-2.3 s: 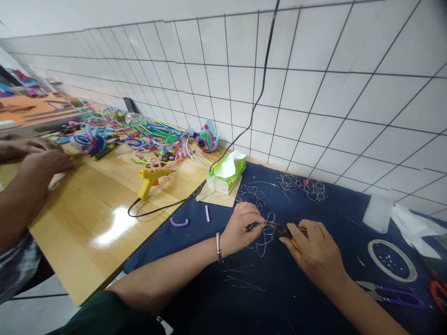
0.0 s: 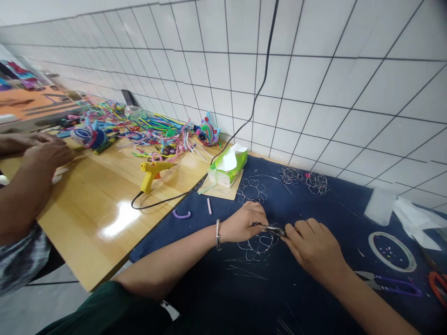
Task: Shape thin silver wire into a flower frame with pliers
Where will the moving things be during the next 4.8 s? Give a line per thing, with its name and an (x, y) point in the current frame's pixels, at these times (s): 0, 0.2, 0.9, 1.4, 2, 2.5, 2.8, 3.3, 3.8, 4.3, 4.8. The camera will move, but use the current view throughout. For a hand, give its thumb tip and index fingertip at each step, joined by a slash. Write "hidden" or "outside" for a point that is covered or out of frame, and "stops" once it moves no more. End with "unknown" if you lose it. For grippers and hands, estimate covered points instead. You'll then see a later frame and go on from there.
yellow-handled pliers: (281, 233) (280, 235) (284, 241) (285, 237) (285, 237) (286, 235) (296, 231) (290, 236) stops
right hand: (289, 238)/(289, 230) (288, 238)/(288, 232) (284, 244)/(288, 243) (282, 242)/(287, 246) (283, 242)/(287, 243) (288, 239)/(290, 232) (294, 236)/(296, 229) (291, 239)/(292, 234) (289, 240)/(290, 235) (287, 241)/(286, 235) (285, 241)/(285, 239)

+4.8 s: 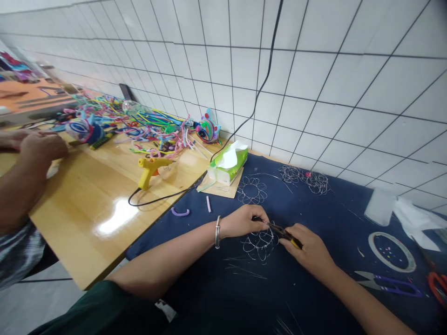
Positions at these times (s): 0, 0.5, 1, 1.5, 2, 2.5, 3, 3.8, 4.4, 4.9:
silver wire flower frame: (259, 242) (260, 240) (263, 237) (264, 238) (266, 234) (268, 232) (270, 233) (323, 261) (321, 261) (319, 262)
yellow-handled pliers: (288, 236) (288, 236) (287, 235) (287, 235) (288, 234) (287, 235) (288, 236) (341, 279) (337, 278) (337, 280)
left hand: (269, 227)/(268, 226) (267, 227)/(267, 228) (267, 225)/(266, 228) (268, 225)/(268, 228) (265, 222)/(267, 226) (265, 222)/(267, 224) (266, 222)/(268, 226) (323, 248)/(323, 252) (321, 249)/(322, 254) (319, 250)/(319, 255)
right hand: (286, 240)/(286, 238) (287, 240)/(287, 233) (288, 239)/(288, 232) (289, 239)/(287, 231) (288, 239)/(289, 229) (287, 239)/(288, 230) (288, 240)/(288, 232) (341, 284)/(342, 276) (336, 282)/(336, 275) (333, 284)/(335, 275)

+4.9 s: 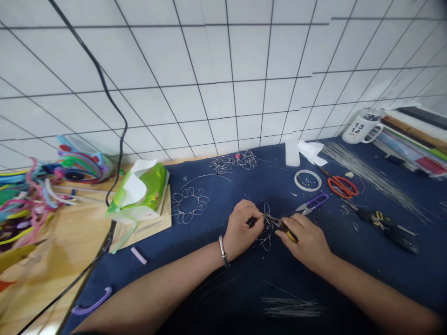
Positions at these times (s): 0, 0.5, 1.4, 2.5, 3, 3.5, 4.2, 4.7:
silver wire flower frame: (265, 227) (266, 229) (244, 225) (237, 209) (239, 209) (240, 210) stops
yellow-handled pliers: (284, 227) (284, 228) (267, 223) (255, 204) stops
left hand: (261, 217)/(263, 221) (261, 220)/(263, 223) (242, 220)/(242, 224) (233, 199)/(234, 202) (235, 200)/(236, 203) (235, 201)/(238, 202) (237, 202)/(241, 203) (237, 203)/(241, 204)
right hand: (282, 232)/(282, 224) (284, 234)/(283, 225) (265, 229)/(264, 222) (253, 208)/(254, 201) (257, 205)/(255, 199) (257, 204)/(256, 198) (261, 202)/(256, 195) (260, 204)/(259, 198)

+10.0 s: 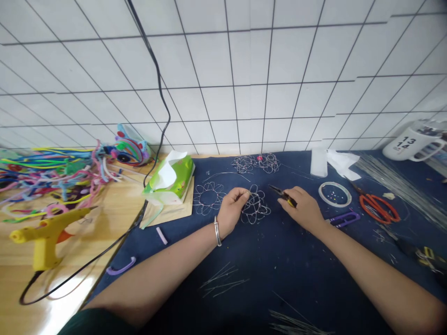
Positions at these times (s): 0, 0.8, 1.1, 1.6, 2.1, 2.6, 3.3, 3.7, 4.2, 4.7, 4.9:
silver wire flower frame: (255, 205) (223, 175) (208, 159) (236, 169) (240, 180) (226, 191) (253, 196) (259, 221) (256, 239) (257, 246) (249, 241)
yellow-handled pliers: (285, 196) (276, 206) (224, 231) (218, 239) (289, 212) (257, 234) (287, 225) (298, 247) (303, 220) (306, 215) (314, 221)
left hand: (248, 194)/(250, 196) (218, 168)/(219, 170) (206, 149)/(206, 153) (230, 158)/(230, 162) (232, 173)/(232, 175) (217, 184)/(218, 187) (246, 187)/(246, 190) (260, 208)/(260, 214) (261, 221)/(260, 226) (261, 220)/(256, 222) (257, 229)/(257, 231)
right hand: (283, 201)/(283, 195) (275, 212)/(273, 201) (227, 239)/(222, 229) (223, 246)/(221, 239) (290, 219)/(284, 209) (260, 242)/(255, 231) (289, 231)/(280, 220) (308, 255)/(295, 239) (311, 230)/(301, 215) (309, 227)/(302, 210) (290, 247)/(279, 228)

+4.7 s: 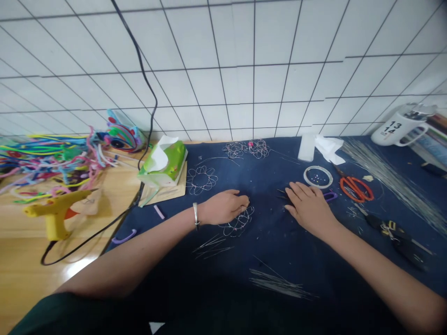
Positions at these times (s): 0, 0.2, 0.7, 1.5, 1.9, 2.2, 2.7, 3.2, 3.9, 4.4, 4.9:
silver wire flower frame: (238, 218) (233, 214) (244, 185) (257, 178) (255, 181) (255, 184) (257, 179) (250, 171) (256, 192) (256, 189) (253, 189)
yellow-handled pliers: (288, 195) (295, 200) (295, 200) (295, 200) (295, 200) (295, 200) (295, 200) (295, 200) (291, 194) (285, 178) (281, 192)
left hand: (243, 196)/(239, 198) (240, 204)/(240, 206) (242, 172)/(244, 177) (251, 169)/(252, 172) (250, 171)/(252, 175) (250, 174)/(253, 176) (249, 170)/(251, 172) (245, 163)/(247, 166) (257, 181)/(261, 186) (256, 178)/(260, 183) (254, 177)/(256, 183)
right hand: (289, 204)/(285, 190) (270, 221)/(262, 205) (256, 226)/(248, 209) (260, 223)/(253, 204) (259, 226)/(249, 214) (261, 229)/(251, 217) (260, 229)/(255, 207) (257, 230)/(251, 211) (291, 199)/(289, 191) (283, 179)/(283, 172) (280, 195)/(277, 183)

